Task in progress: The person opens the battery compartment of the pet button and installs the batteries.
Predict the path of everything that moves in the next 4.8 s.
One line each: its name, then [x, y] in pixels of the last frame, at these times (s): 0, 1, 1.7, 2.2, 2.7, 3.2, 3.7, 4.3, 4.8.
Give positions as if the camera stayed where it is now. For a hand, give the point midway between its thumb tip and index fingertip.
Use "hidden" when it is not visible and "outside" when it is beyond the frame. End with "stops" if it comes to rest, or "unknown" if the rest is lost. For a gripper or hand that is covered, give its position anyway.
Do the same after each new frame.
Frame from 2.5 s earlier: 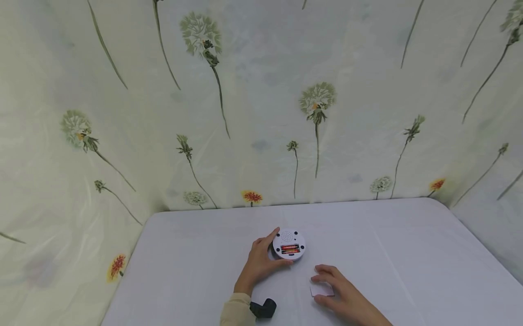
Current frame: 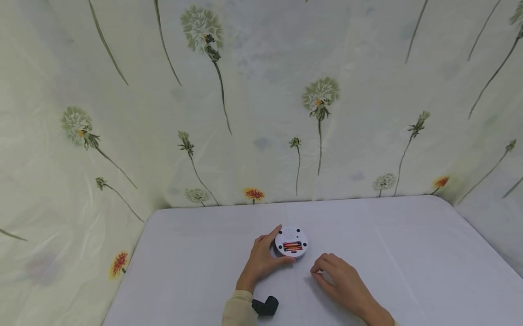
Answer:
small white battery cover: [320, 272] [307, 253] hidden hidden [290, 248] stops
right hand: [322, 271] [308, 252] [302, 248] [297, 253] [300, 252] stops

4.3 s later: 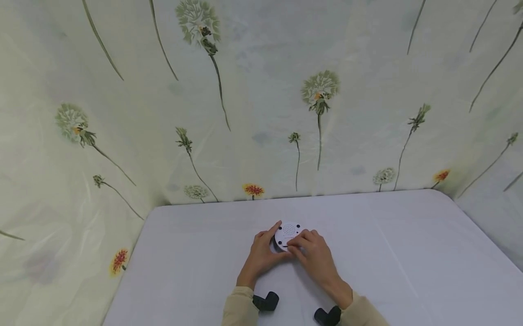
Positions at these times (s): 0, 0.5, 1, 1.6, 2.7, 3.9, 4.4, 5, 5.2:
right hand: [297, 244] [299, 244] [301, 245] [305, 231] [305, 230] [306, 237] [307, 233] stops

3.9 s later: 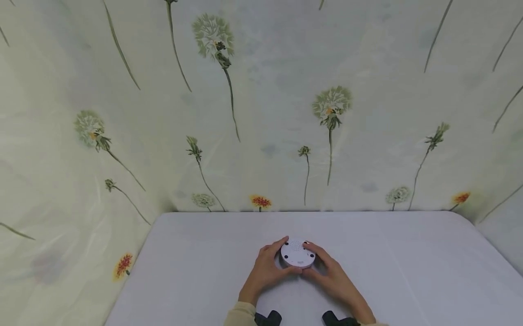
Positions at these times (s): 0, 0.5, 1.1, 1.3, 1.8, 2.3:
right hand: [312, 253] [314, 249] [318, 248] [319, 249] [325, 244] [318, 249]

